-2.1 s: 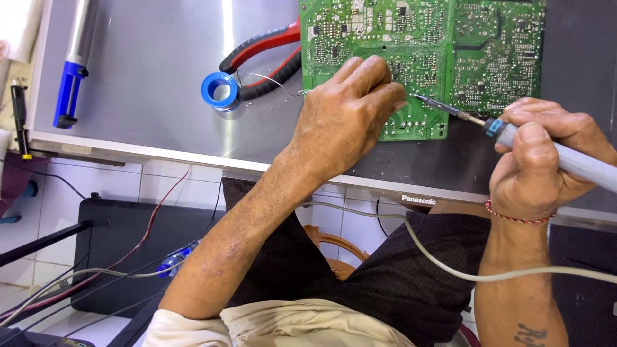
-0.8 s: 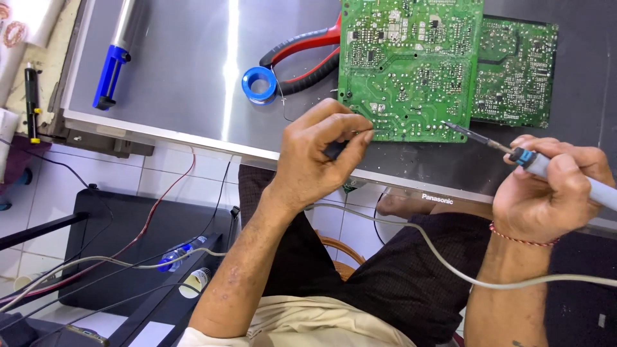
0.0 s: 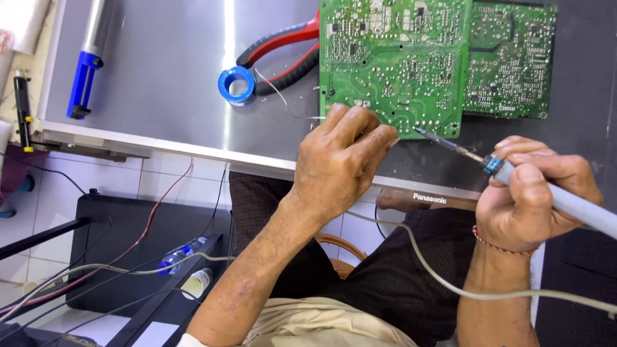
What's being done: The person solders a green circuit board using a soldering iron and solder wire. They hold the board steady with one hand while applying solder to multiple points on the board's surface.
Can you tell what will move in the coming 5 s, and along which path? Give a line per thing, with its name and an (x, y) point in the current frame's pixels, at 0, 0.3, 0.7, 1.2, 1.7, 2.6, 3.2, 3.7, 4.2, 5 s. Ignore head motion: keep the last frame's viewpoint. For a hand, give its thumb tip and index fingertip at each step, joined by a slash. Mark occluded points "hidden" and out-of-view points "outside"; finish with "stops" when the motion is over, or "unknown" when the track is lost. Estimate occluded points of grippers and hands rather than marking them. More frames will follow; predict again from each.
grey soldering iron: (511, 173) (503, 170) (500, 168) (499, 168) (500, 168) (499, 167) (500, 169) (500, 167) (533, 164) (536, 175)
solder wire: (310, 118) (311, 115) (310, 115) (311, 116) (310, 115) (304, 118) (303, 118) (302, 118) (378, 120) (330, 101)
left hand: (394, 133)/(387, 134) (392, 128)/(387, 133) (391, 127)/(388, 133) (388, 127)/(388, 134) (387, 127)/(389, 132) (388, 132)/(384, 127) (386, 131)/(383, 128) (388, 132)/(384, 127) (369, 130)/(366, 127) (314, 117)/(321, 109)
right hand: (522, 169)/(525, 171) (514, 165)/(518, 168) (512, 162)/(514, 163) (510, 163)/(513, 164) (513, 164)/(515, 165) (514, 163)/(517, 165) (514, 166)/(519, 166) (515, 162)/(519, 166) (554, 168)/(551, 169) (556, 178)/(555, 178)

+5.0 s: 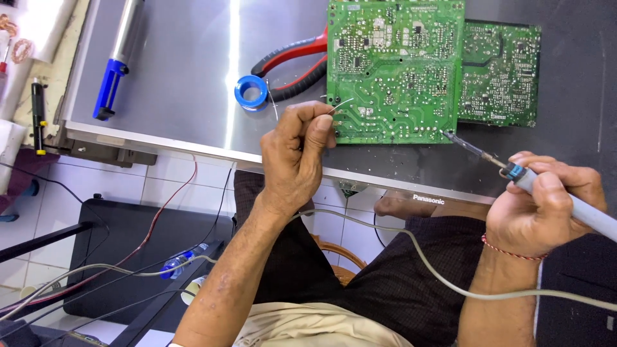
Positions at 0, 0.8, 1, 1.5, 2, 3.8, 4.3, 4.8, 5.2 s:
grey soldering iron: (525, 178) (545, 173) (545, 166) (546, 172) (543, 173) hidden (499, 20) (444, 30) (437, 41)
solder wire: (338, 106) (306, 91) (299, 87) (309, 90) (327, 92) outside outside outside (276, 44)
left hand: (324, 120)/(330, 113) (293, 108)/(300, 104) (287, 110)/(295, 102) (297, 107)/(301, 101) (318, 103)/(321, 103) outside outside outside/(308, 2) outside
right hand: (543, 181)/(542, 181) (562, 175)/(551, 173) (564, 173)/(552, 171) (561, 174)/(549, 171) (558, 176)/(548, 169) unknown

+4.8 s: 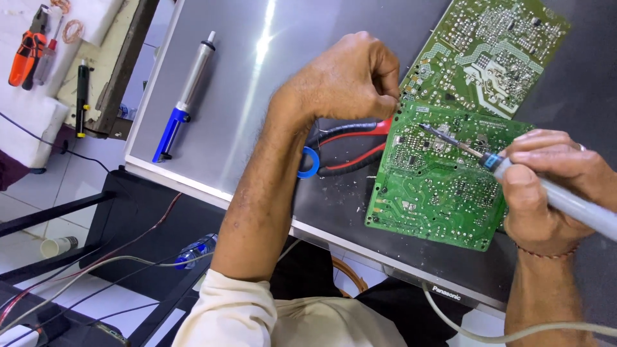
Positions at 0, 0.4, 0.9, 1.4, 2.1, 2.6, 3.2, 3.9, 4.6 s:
grey soldering iron: (505, 170) (495, 176) (488, 174) (488, 173) (488, 173) (488, 174) (489, 175) (506, 181) (500, 177)
solder wire: (402, 106) (337, 141) (338, 142) (340, 143) (341, 143) (341, 144) (342, 144) (346, 148) (348, 147)
left hand: (380, 102)/(378, 110) (385, 106)/(384, 112) (385, 105)/(385, 111) (385, 107)/(384, 113) (387, 109)/(385, 113) (389, 109)/(388, 112) (390, 110)/(387, 112) (396, 111)/(397, 119) (396, 114)/(394, 118)
right hand: (515, 163)/(529, 164) (499, 177)/(510, 173) (490, 172)/(505, 169) (489, 177)/(501, 170) (490, 176)/(507, 163) (490, 176)/(508, 166) (491, 183)/(500, 163) (511, 188)/(515, 176) (504, 197)/(513, 165)

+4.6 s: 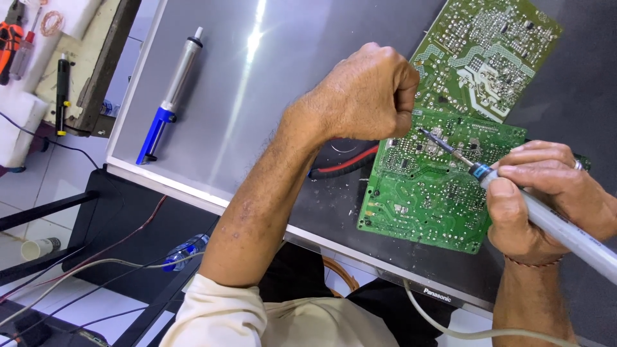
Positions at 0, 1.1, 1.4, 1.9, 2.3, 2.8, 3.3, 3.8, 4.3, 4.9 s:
grey soldering iron: (493, 180) (494, 182) (564, 174) outside outside (601, 168) (552, 174) stops
solder wire: (342, 150) (340, 143) (437, 50) (439, 25) (453, 98) (453, 114) (451, 121) (447, 125) stops
left hand: (391, 117)/(389, 121) (395, 100)/(395, 108) (426, 52)/(416, 59) (428, 35)/(413, 45) (447, 94)/(426, 97) (446, 115)/(447, 124) (439, 115)/(445, 131) (433, 116)/(444, 134) (424, 118)/(443, 137) (429, 116)/(444, 137)
right hand: (497, 201)/(506, 169) (498, 201)/(511, 174) (585, 188)/(578, 182) outside outside outside (567, 171)/(581, 168) stops

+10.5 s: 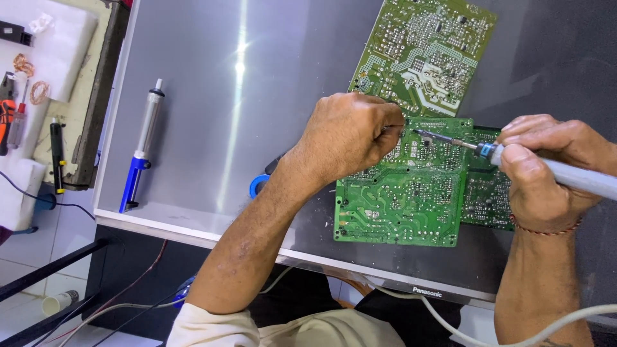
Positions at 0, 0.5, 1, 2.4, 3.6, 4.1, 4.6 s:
solder wire: (399, 126) (402, 128) (404, 128) (405, 99) (403, 102) (391, 125) (391, 128)
left hand: (387, 121)/(394, 133) (385, 122)/(391, 134) (388, 123)/(390, 135) (402, 105)/(397, 102) (399, 111)/(393, 116) (378, 128)/(385, 133) (373, 127)/(386, 136)

